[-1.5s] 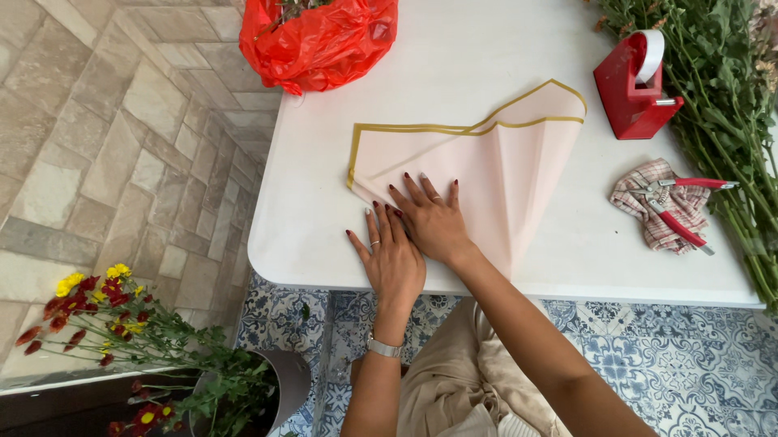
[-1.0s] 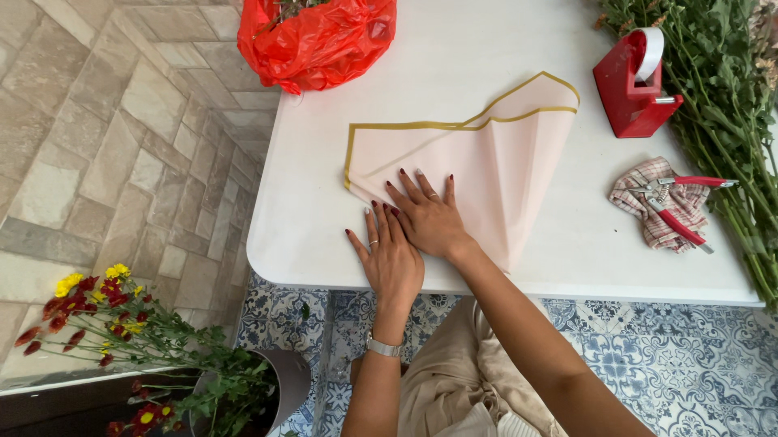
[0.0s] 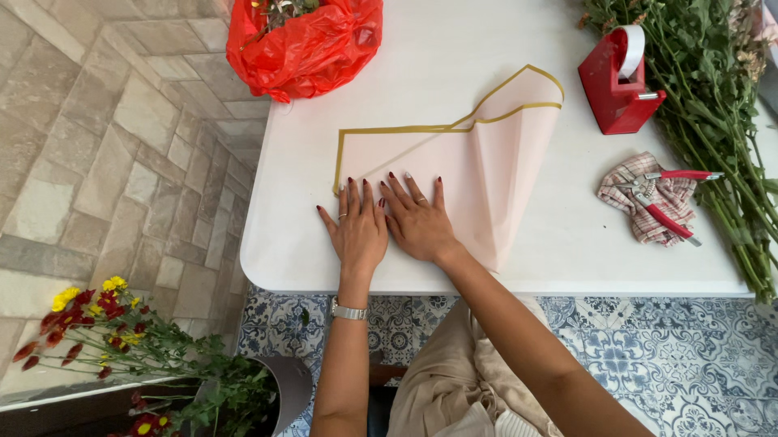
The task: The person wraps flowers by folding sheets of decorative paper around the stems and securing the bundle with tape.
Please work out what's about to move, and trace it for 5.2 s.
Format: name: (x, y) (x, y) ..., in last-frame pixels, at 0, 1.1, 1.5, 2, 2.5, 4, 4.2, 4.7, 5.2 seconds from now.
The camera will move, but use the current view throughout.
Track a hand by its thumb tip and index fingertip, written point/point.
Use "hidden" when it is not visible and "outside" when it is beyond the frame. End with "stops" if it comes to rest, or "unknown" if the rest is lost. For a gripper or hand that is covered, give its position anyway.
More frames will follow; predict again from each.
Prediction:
left hand: (381, 203)/(368, 183) (392, 209)/(366, 185) stops
right hand: (388, 218)/(380, 188) (492, 189)/(520, 161) (519, 156)/(553, 132) (530, 135)/(570, 110) (432, 241)/(438, 198) (505, 120)/(549, 94) (484, 137)/(517, 90) (430, 224)/(434, 180) (509, 191)/(541, 150)

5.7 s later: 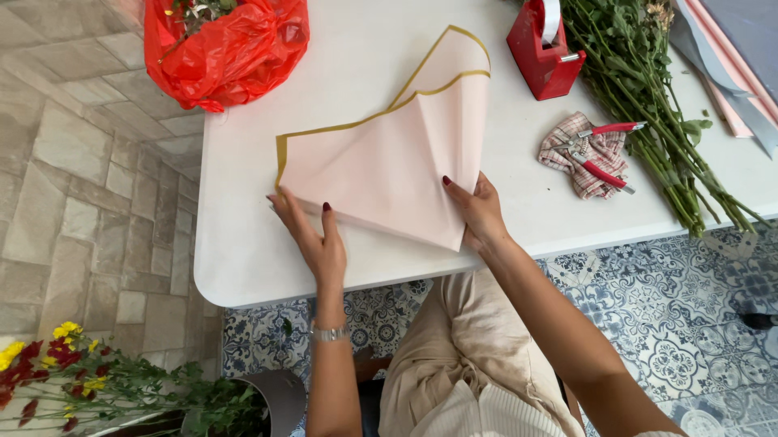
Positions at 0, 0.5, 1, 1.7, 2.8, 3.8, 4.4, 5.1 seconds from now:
pink wrapping paper with gold border: (395, 155) (414, 180) (414, 229) (405, 215) (412, 179) (427, 174) (443, 177) (442, 174)
left hand: (329, 210)/(287, 190) (385, 230)/(365, 222) (386, 306)/(374, 287) (375, 281)/(367, 262) (365, 238)/(373, 224) (328, 233)/(319, 227) (384, 233)/(347, 207) (473, 255)/(445, 201)
right hand: (442, 180)/(452, 168) (452, 215)/(476, 194) (499, 260)/(540, 218) (445, 256)/(443, 205) (399, 260)/(386, 226) (572, 219)/(582, 207) (573, 226)/(584, 212) (601, 228)/(618, 217)

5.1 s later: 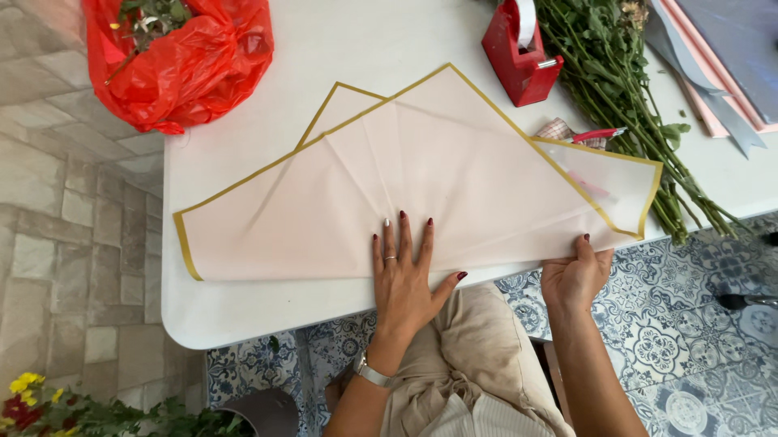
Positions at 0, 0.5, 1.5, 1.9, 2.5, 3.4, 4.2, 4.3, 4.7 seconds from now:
bunch of yellow and orange flowers: hidden hidden (626, 44) (679, 33) (470, 80) (357, 121) (368, 130) stops
left hand: (463, 275)/(430, 221) (464, 271)/(438, 219) (465, 270)/(441, 217) (465, 271)/(439, 219) (442, 260)/(430, 223) (388, 255)/(384, 210) (426, 259)/(400, 221) stops
right hand: (589, 235)/(605, 223) (700, 178)/(735, 149) (672, 111)/(683, 109) (714, 110)/(705, 135) (505, 199)/(492, 197) (400, 249)/(399, 204) (588, 260)/(669, 254) (603, 255)/(678, 257) (575, 223)/(628, 238)

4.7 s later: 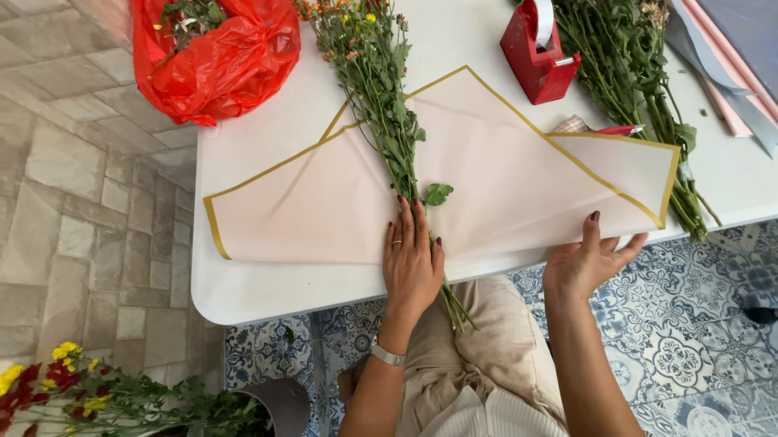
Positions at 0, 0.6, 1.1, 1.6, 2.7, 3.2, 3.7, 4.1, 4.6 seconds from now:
pink wrapping paper with gold border: (444, 176) (376, 174) (338, 183) (336, 185) (341, 194) stops
bunch of yellow and orange flowers: (387, 115) (382, 118) (349, 45) (344, 42) (345, 58) (352, 64) (351, 68) stops
left hand: (437, 242)/(419, 202) (438, 241)/(421, 214) (413, 261)/(404, 250) (394, 283)/(394, 274) (371, 271)/(355, 239) (373, 268)/(362, 233) (370, 264)/(359, 237) (351, 266)/(333, 241) (327, 263)/(307, 246)
right hand: (589, 214)/(643, 231) (455, 203)/(446, 183) (321, 253)/(295, 218) (310, 253)/(297, 220) (403, 291)/(401, 219) (437, 288)/(428, 233) (398, 270)/(380, 237) (364, 266)/(343, 244) (361, 277)/(337, 254)

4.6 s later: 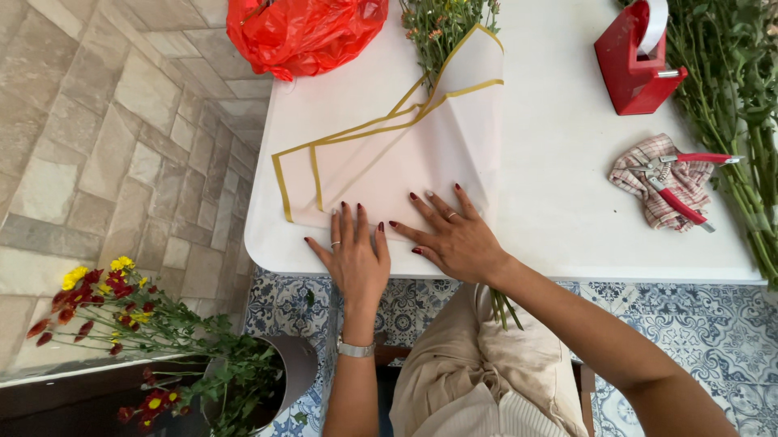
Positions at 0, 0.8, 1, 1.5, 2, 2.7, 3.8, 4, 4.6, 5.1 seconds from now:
pink wrapping paper with gold border: (411, 164) (405, 165) (406, 164) (404, 163) (409, 156) (518, 104) (482, 130) (485, 123) (500, 131) (487, 135)
bunch of yellow and orange flowers: (446, 36) (440, 35) (440, 30) (442, 24) (446, 22) (463, 12) (459, 14) (460, 6) stops
left hand: (380, 229)/(363, 209) (351, 222)/(337, 199) (360, 219)/(336, 202) (360, 219)/(305, 203) (393, 201)/(354, 192) (494, 192)/(476, 149) (500, 196)/(461, 166) (503, 198)/(464, 167) (500, 201)/(468, 177) (464, 168)/(486, 177)
right hand: (412, 249)/(393, 222) (408, 254)/(385, 230) (408, 255)/(385, 230) (402, 255)/(383, 227) (407, 247)/(395, 206) (497, 209)/(496, 179) (503, 182)/(499, 176) (507, 174)/(496, 175) (527, 176)/(574, 153) (514, 179)/(525, 161)

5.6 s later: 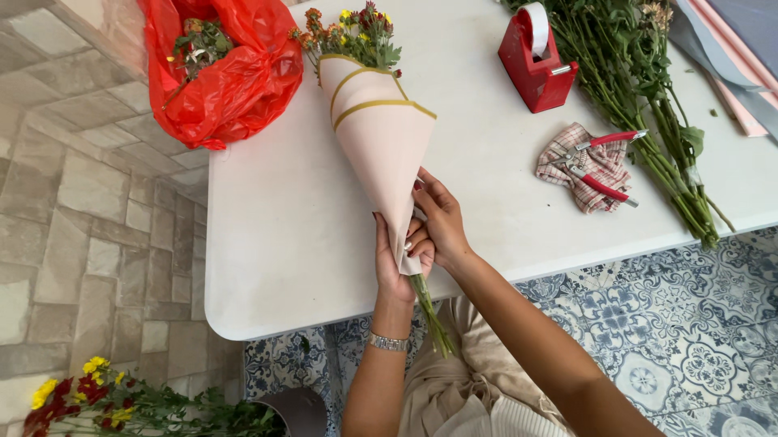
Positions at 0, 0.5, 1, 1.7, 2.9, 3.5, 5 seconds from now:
pink wrapping paper with gold border: (383, 152) (417, 146) (337, 199) (326, 217) (322, 223) (340, 217) (341, 222)
bunch of yellow and orange flowers: (353, 44) (354, 60) (349, 70) (339, 85) (339, 64) (346, 58) (346, 58)
left hand: (379, 212)/(401, 227) (405, 211)/(405, 210) (325, 273)/(331, 239) (263, 273)/(195, 280) (320, 275)/(294, 253) (322, 272)/(268, 263) (323, 274)/(269, 265)
right hand: (415, 191)/(417, 169) (443, 185)/(484, 154) (351, 275)/(332, 232) (337, 286)/(316, 259) (357, 258)/(339, 254) (569, 48)/(573, 71) (571, 36)/(583, 40)

